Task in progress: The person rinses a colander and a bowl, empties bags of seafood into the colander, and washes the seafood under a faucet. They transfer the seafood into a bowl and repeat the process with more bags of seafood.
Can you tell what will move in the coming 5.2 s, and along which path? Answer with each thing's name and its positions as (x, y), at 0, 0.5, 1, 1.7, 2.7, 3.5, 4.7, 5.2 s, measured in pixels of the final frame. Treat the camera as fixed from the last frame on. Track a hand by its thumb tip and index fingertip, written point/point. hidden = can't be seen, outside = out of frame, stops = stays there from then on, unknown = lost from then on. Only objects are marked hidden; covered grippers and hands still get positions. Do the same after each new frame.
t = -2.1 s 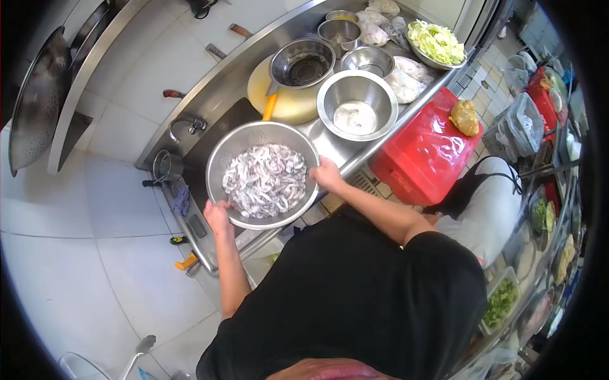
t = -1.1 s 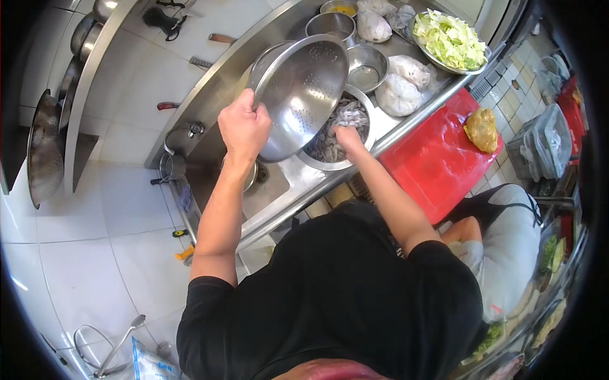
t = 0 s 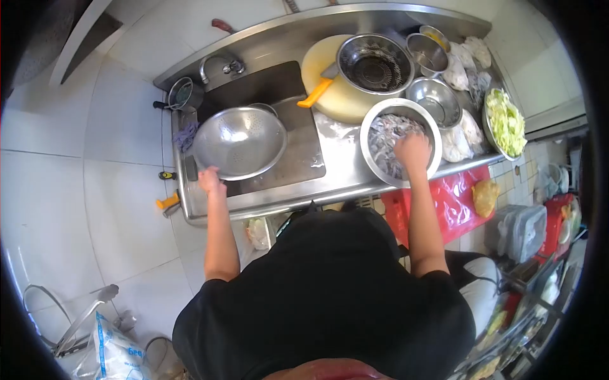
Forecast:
steel colander: (240, 142) (253, 132) (250, 126) stops
left hand: (215, 168)/(209, 167) (242, 151)/(241, 152) (260, 154)/(263, 158) (385, 168)/(387, 161) (388, 168)/(388, 157) (391, 171)/(387, 163) (393, 169)/(383, 168) (397, 165)/(390, 163)
right hand: (402, 137)/(407, 139) (390, 156)/(395, 157) (395, 158)/(398, 158) (403, 162)/(405, 160) (399, 158)/(401, 156) (409, 131)/(410, 131) (465, 100)/(469, 100) (472, 75)/(489, 79)

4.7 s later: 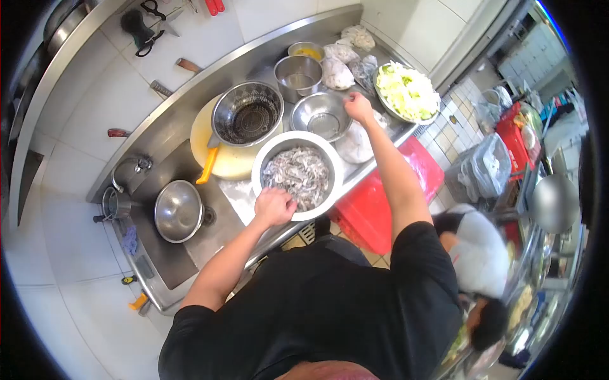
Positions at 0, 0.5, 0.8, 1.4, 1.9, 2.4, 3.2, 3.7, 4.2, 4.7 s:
clear plastic seafood bag: (364, 72) (364, 65) (358, 61) (316, 66) (168, 252) (172, 242) (159, 237) (151, 228) (163, 222) (154, 215)
pile of gray squid pieces: hidden hidden hidden (342, 74) (211, 242) (201, 242) (187, 237) (177, 228) (183, 218) (184, 215)
left hand: (295, 203)/(286, 206) (297, 198)/(289, 199) (294, 199)/(288, 198) (282, 198)/(277, 198) (162, 246)/(158, 235) (166, 247)/(166, 240) (152, 239)/(151, 236) (136, 227)/(136, 223) (152, 222)/(160, 219) (153, 227)/(143, 217)
right hand: (346, 99)/(351, 95) (353, 68)/(371, 61) (347, 65)/(357, 71) (321, 57)/(329, 55) (169, 236)/(163, 234) (164, 235)/(159, 231) (159, 230)/(155, 231) (151, 220)/(156, 213) (156, 210)/(156, 213) (147, 202)/(155, 202)

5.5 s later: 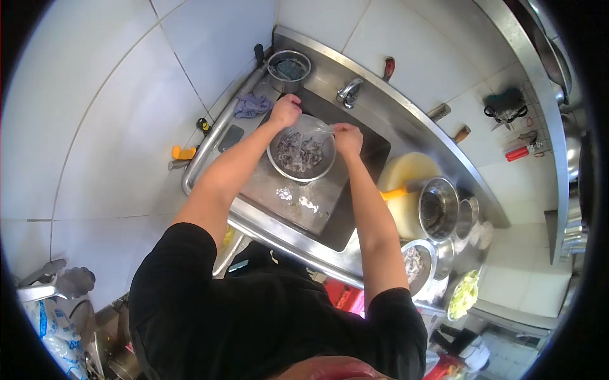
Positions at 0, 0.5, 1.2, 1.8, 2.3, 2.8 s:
clear plastic seafood bag: (313, 129) (316, 127) (312, 116) (178, 215) hidden hidden
left hand: (296, 111)/(299, 104) (297, 106)/(300, 99) (306, 134)/(308, 123) (177, 222)/(178, 214) (203, 242)/(199, 235) (291, 176)/(287, 176)
right hand: (338, 131)/(337, 129) (347, 128)/(346, 127) (304, 132)/(306, 126) (350, 256)/(350, 258) (354, 262)/(352, 264) (357, 263)/(355, 265)

